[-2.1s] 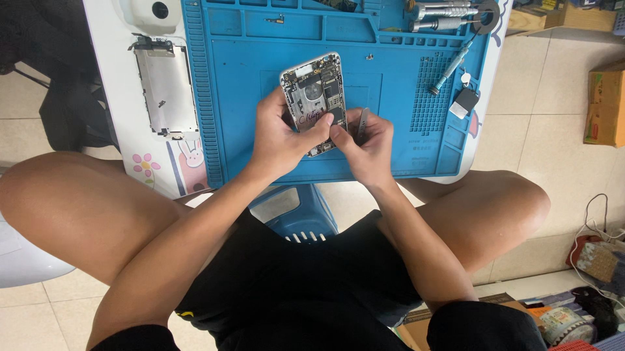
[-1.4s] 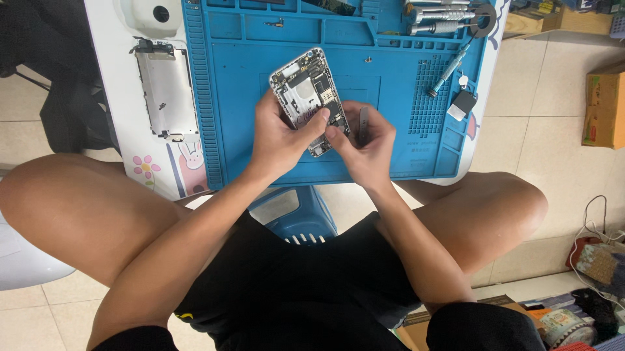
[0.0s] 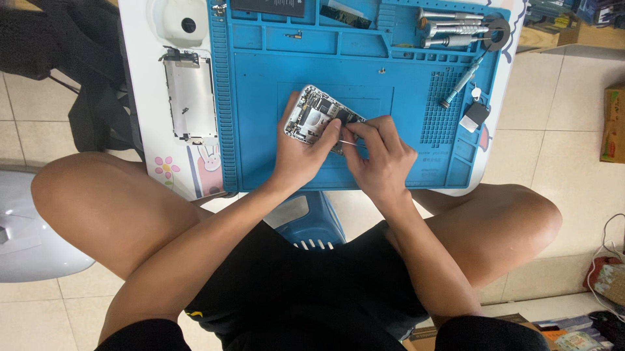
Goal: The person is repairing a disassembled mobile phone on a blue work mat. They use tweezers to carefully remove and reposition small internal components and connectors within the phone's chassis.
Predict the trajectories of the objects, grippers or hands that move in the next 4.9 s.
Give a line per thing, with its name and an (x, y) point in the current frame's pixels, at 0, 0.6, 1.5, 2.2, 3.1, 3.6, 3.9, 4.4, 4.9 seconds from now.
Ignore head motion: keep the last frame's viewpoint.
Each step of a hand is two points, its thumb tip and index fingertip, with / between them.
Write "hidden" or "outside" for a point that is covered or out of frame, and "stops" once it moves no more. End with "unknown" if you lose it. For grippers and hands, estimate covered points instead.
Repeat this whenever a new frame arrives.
opened silver phone chassis: (321, 118) (320, 117) (324, 123) (327, 133) (325, 134) (326, 136) (326, 137) (329, 131) (321, 115)
curved metal tweezers: (355, 145) (360, 138) (379, 144) (376, 151) (392, 140) (392, 142) (390, 140) stops
left hand: (334, 122)/(327, 110) (337, 120)/(329, 108) (340, 128)/(327, 114) (343, 127)/(332, 119) (341, 131)/(328, 120) (347, 134)/(336, 126) (345, 134)/(338, 126) (345, 134)/(339, 119) (337, 122)/(335, 98)
right hand: (347, 127)/(346, 127) (352, 127)/(356, 126) (350, 125)/(357, 124) (356, 130)/(357, 132) (351, 136)/(361, 125) (352, 139)/(359, 131) (350, 139)/(357, 134) (348, 147)/(358, 144) (355, 133)/(352, 134)

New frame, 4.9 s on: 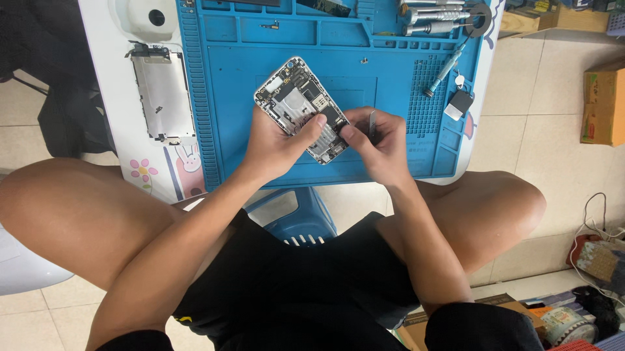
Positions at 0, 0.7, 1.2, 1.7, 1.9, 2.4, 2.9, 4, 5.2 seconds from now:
opened silver phone chassis: (303, 109) (310, 122) (311, 124) (311, 125) (312, 126) (309, 118) stops
left hand: (319, 116)/(316, 91) (327, 123)/(314, 107) (327, 121)/(317, 109) (327, 121)/(317, 109) (327, 122)/(317, 111) (323, 121)/(312, 105) (323, 122)/(315, 105) (322, 121)/(321, 93) (323, 123)/(315, 96)

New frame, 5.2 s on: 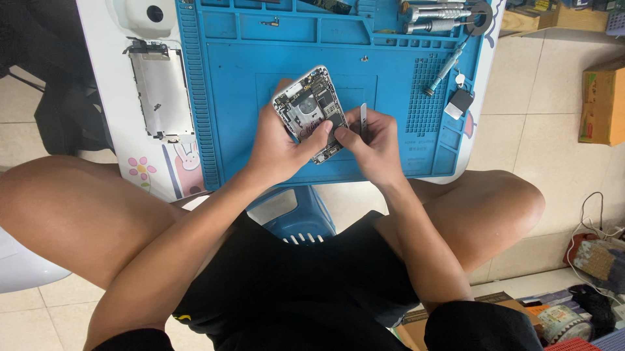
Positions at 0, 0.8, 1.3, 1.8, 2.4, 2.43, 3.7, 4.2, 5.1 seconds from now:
opened silver phone chassis: (311, 113) (310, 114) (310, 113) (310, 113) (330, 162) (328, 163) (320, 148) (342, 152) (312, 129)
curved metal tweezers: (363, 122) (365, 129) (365, 130) (364, 127) (383, 122) (380, 123) (429, 130) (441, 146) (410, 102)
left hand: (324, 121)/(316, 95) (322, 118)/(315, 100) (325, 121)/(314, 102) (322, 119)/(320, 96) (329, 139)/(340, 111) (332, 145)/(342, 116) (310, 140)/(319, 115) (349, 138)/(357, 112) (315, 117)/(331, 95)
right hand: (338, 129)/(337, 132) (334, 129)/(338, 131) (335, 129)/(337, 131) (336, 129)/(339, 133) (350, 127)/(350, 128) (347, 128)/(347, 129) (405, 128)/(407, 114) (398, 141)/(397, 129) (377, 96)/(372, 96)

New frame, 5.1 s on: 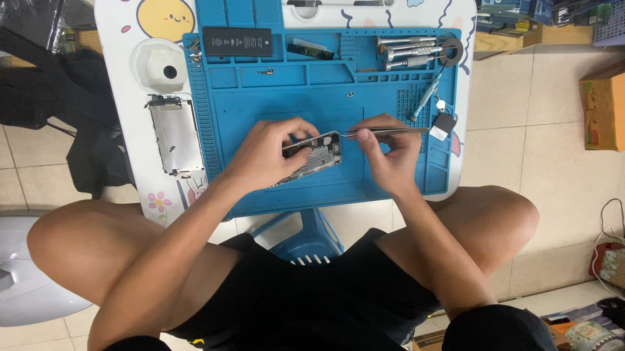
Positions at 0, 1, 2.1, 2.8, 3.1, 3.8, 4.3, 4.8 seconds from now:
opened silver phone chassis: (303, 160) (298, 148) stops
curved metal tweezers: (386, 132) (353, 144) (352, 147) (355, 144) (353, 144) stops
left hand: (305, 149)/(317, 130) (302, 143)/(306, 132) (304, 141)/(306, 130) (303, 140)/(307, 128) (304, 138)/(309, 140) stops
right hand: (357, 129)/(353, 129) (329, 137)/(328, 135) (328, 138)/(327, 139) (331, 135)/(328, 140) (332, 134)/(329, 139) (329, 136)/(327, 140) stops

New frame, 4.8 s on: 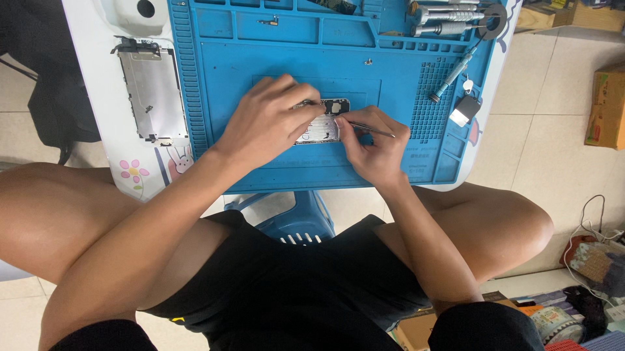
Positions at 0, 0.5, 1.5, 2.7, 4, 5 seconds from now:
curved metal tweezers: (365, 127) (366, 127) (359, 129) (371, 99) (369, 108) (366, 112)
right hand: (340, 114)/(338, 119) (343, 115)/(341, 118) (338, 116)/(337, 119) (344, 97)/(342, 105) (346, 105)/(345, 111) (339, 107)/(338, 114)

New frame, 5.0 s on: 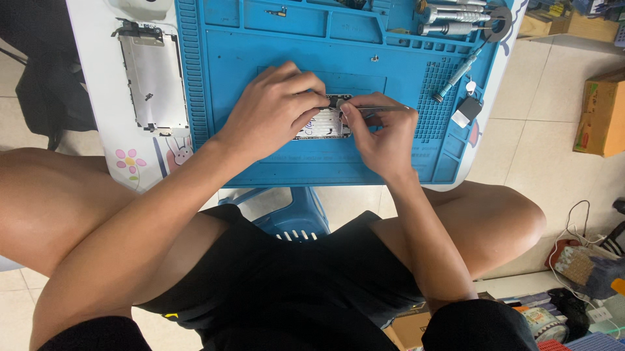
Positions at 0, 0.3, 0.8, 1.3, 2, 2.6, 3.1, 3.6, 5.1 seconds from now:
curved metal tweezers: (373, 109) (369, 114) (367, 124) (364, 124) (360, 129) (354, 142) (351, 143) (352, 141) (361, 137)
left hand: (320, 109)/(326, 102) (319, 110)/(325, 101) (318, 108)/(317, 110) stops
right hand: (347, 104)/(344, 111) (345, 107)/(344, 108) (345, 114)/(345, 113) (342, 113)/(341, 115) (342, 116)/(342, 116) (340, 125)/(339, 125) (337, 124)/(338, 123) (337, 126)/(338, 123) (342, 122)/(342, 122)

